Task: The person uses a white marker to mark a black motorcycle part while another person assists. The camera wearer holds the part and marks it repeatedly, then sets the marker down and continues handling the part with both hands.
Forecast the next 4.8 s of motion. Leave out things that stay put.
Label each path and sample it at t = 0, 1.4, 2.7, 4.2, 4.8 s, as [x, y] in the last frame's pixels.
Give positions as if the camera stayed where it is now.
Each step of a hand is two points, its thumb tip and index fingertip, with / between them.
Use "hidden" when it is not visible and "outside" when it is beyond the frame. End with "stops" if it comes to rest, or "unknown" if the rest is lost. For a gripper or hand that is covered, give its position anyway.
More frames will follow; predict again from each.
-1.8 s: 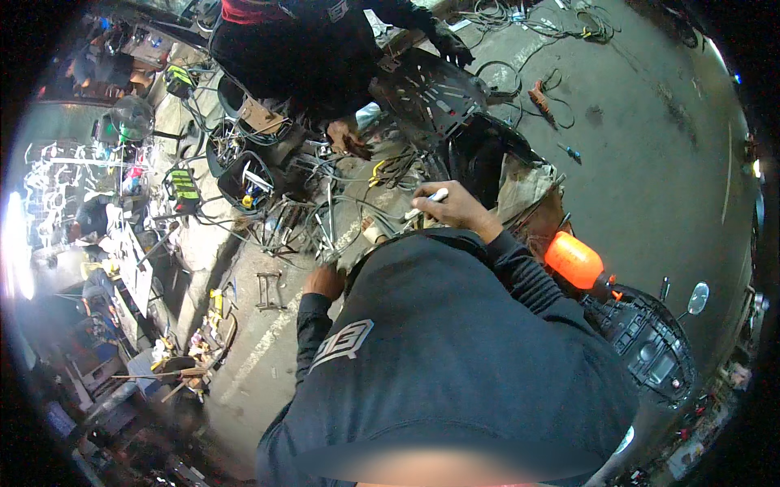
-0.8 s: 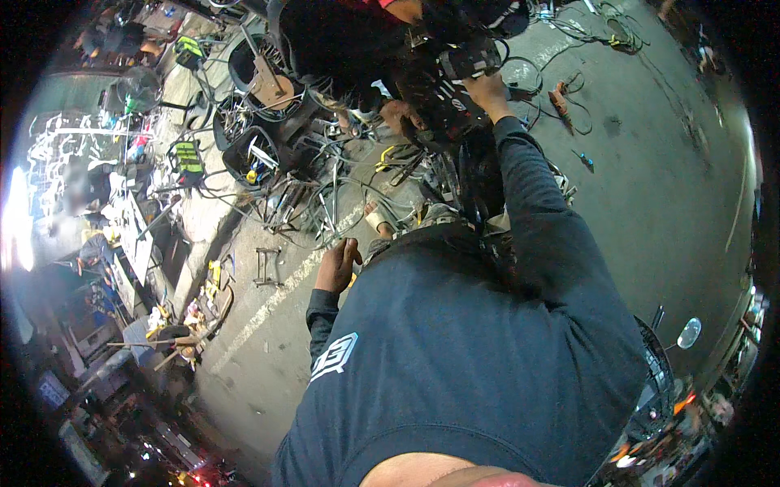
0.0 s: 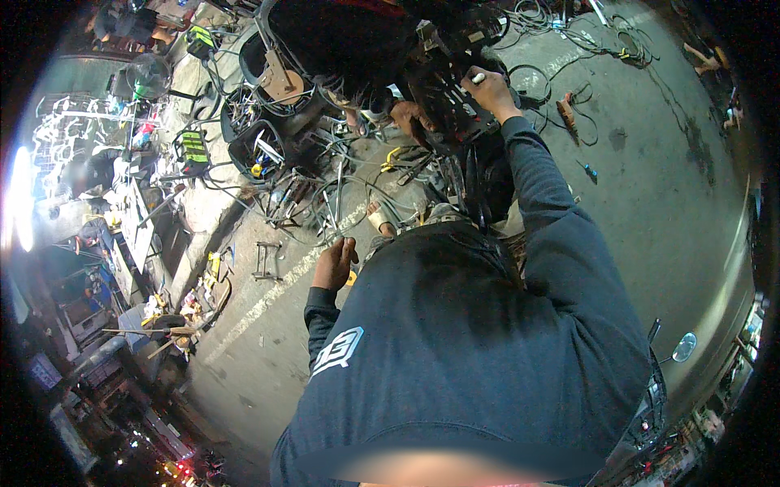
white marker: [477, 79] [449, 249] [477, 252] [474, 136] [473, 134]
left hand: [349, 239]/[352, 254] [402, 232]/[419, 218] [211, 256]/[197, 236] [358, 231]/[347, 243] [346, 246]/[341, 262]
right hand: [462, 77]/[470, 74] [446, 241]/[438, 239] [486, 241]/[465, 231] [460, 124]/[461, 124] [457, 124]/[459, 124]

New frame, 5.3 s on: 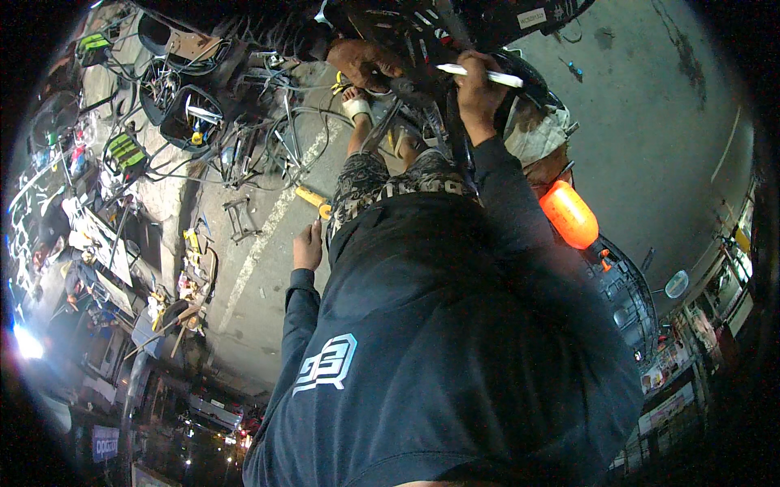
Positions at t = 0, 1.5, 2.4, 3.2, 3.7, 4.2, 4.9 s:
white marker: [480, 74] [513, 138] [516, 132] [507, 131] [507, 136] [503, 136] [507, 130]
left hand: [317, 222]/[318, 236] [325, 270]/[323, 256] [334, 273]/[333, 278] [332, 269]/[331, 265] [331, 265]/[321, 259] [326, 265]/[324, 265] [332, 261]/[328, 261]
right hand: [462, 64]/[459, 62] [513, 125]/[502, 125] [510, 121]/[503, 119] [500, 120]/[495, 119] [504, 123]/[498, 121] [499, 124]/[488, 118] [504, 116]/[501, 107]

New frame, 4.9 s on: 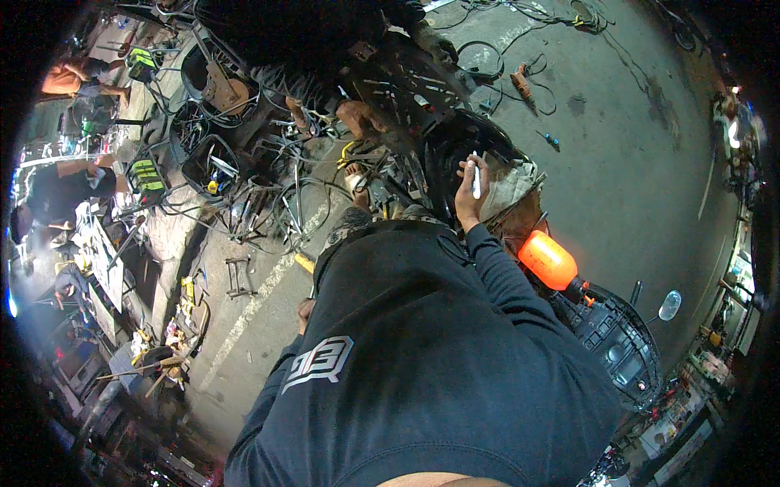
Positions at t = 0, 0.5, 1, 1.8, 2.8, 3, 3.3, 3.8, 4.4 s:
white marker: [475, 175] [457, 180] [445, 181] [446, 182] [436, 81] [437, 80] [456, 135] [450, 177] [449, 164]
left hand: [323, 306]/[319, 306] [330, 306]/[324, 297] [332, 309]/[327, 301] [333, 308]/[328, 302] [336, 308]/[333, 304] [335, 306]/[332, 302] [334, 307]/[332, 304] [320, 309]/[319, 307] [312, 294]/[313, 296]
right hand: [472, 163]/[470, 158] [445, 177]/[450, 167] [431, 182]/[439, 173] [431, 184]/[439, 174] [426, 78]/[435, 73] [425, 76]/[435, 70] [448, 129]/[453, 123] [437, 177]/[448, 167] [441, 153]/[448, 151]

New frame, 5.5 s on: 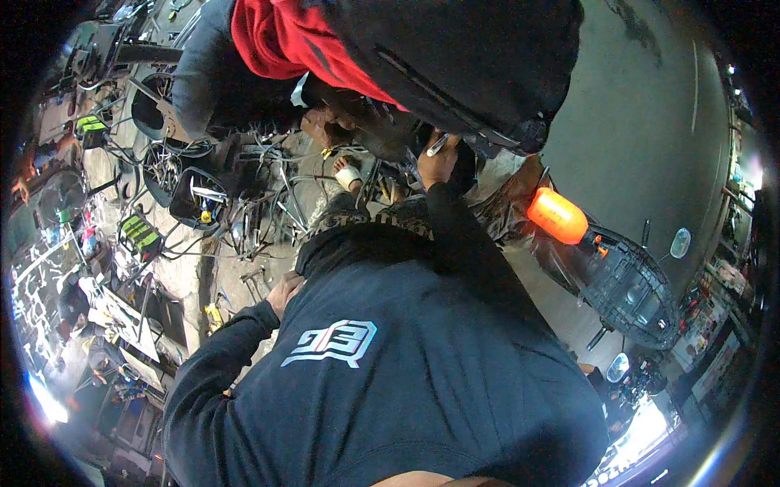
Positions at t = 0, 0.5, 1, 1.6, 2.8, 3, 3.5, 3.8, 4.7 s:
left hand: [300, 305]/[306, 281] [290, 304]/[298, 279] [360, 185]/[359, 174] [402, 164]/[381, 149] [390, 174]/[393, 158] [395, 173]/[392, 157] [394, 170]/[390, 157] [394, 167]/[389, 157] [389, 163]/[390, 156]

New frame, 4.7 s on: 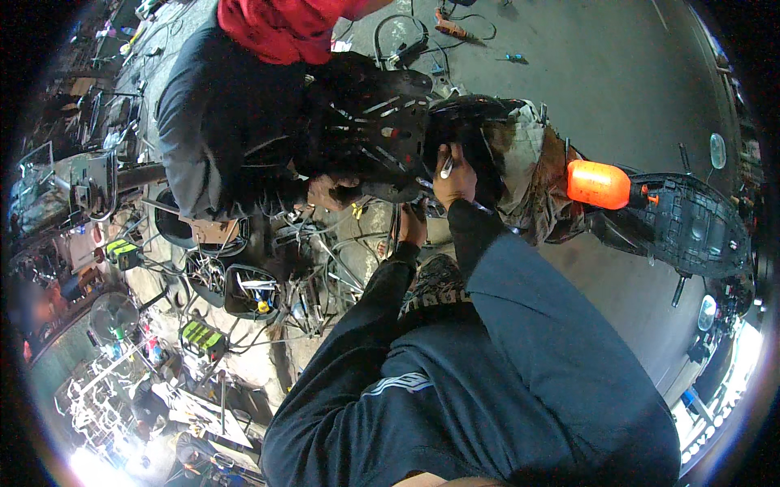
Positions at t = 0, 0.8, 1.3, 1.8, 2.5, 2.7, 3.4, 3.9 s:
white marker: [447, 166] [445, 165] [441, 159] [525, 201] [462, 279] [460, 269] [472, 258] [459, 230]
dark metal support rod: [395, 226] [395, 226] [391, 230] [425, 221] [455, 272] [424, 246] [448, 246] [449, 223]
left hand: [415, 202]/[413, 194] [420, 214]/[411, 200] [416, 198]/[419, 205] [468, 230]/[462, 228] [413, 228]/[408, 217] [379, 197]/[370, 191] [407, 206]/[397, 204] [351, 314]/[345, 294]
right hand: [442, 151]/[450, 144] [442, 149]/[449, 146] [437, 146]/[444, 140] [508, 192]/[501, 186] [464, 282]/[452, 264] [461, 273]/[456, 248] [461, 263]/[462, 245] [445, 220]/[448, 217]

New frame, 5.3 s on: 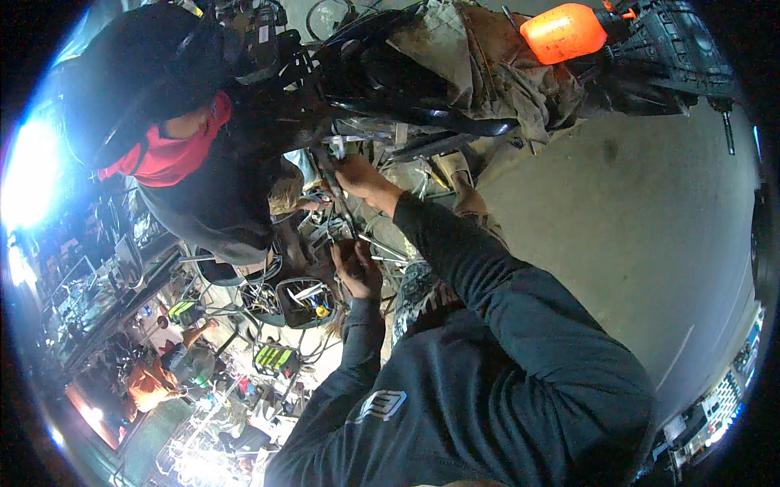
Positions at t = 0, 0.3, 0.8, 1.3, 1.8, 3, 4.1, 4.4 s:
white marker: [338, 151] [348, 165] [335, 171] [349, 189] [352, 194] [367, 191] hidden hidden
dark metal support rod: [339, 198] [339, 206] [328, 180] [333, 193] [335, 203] [358, 205] hidden hidden
left hand: [359, 241]/[360, 243] [361, 249]/[362, 249] [303, 130]/[314, 123] [301, 136]/[312, 130] [317, 171]/[330, 169] [345, 164]/[349, 167] [297, 166]/[306, 147] [283, 135]/[291, 122]
right hand: [329, 178]/[328, 177] [334, 175]/[331, 185] [341, 181]/[341, 173] [342, 189]/[344, 185] [342, 189]/[339, 195] [356, 191]/[358, 187] [337, 87]/[331, 74] [330, 77]/[327, 63]

